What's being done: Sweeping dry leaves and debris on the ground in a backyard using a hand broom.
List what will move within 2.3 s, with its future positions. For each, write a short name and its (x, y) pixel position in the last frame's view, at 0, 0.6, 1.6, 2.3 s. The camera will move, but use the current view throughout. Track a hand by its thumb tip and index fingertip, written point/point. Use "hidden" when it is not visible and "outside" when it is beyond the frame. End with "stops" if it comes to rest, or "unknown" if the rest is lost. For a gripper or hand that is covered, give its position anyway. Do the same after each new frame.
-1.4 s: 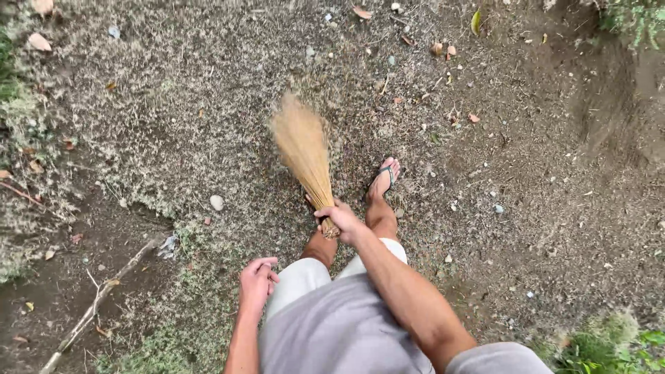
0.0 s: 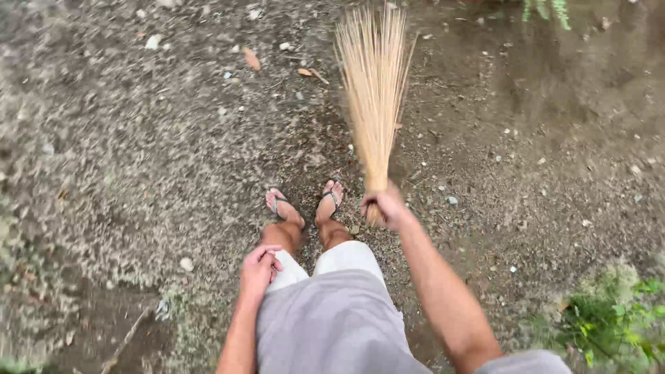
straw hand broom: (374, 109) (352, 131) outside (276, 59)
left hand: (269, 254)/(280, 249) (264, 196)/(275, 198) (212, 131)/(226, 133) (204, 142)/(217, 143)
right hand: (367, 196)/(369, 188) (341, 175)/(339, 171) (305, 68)/(309, 73) (238, 71)/(245, 67)

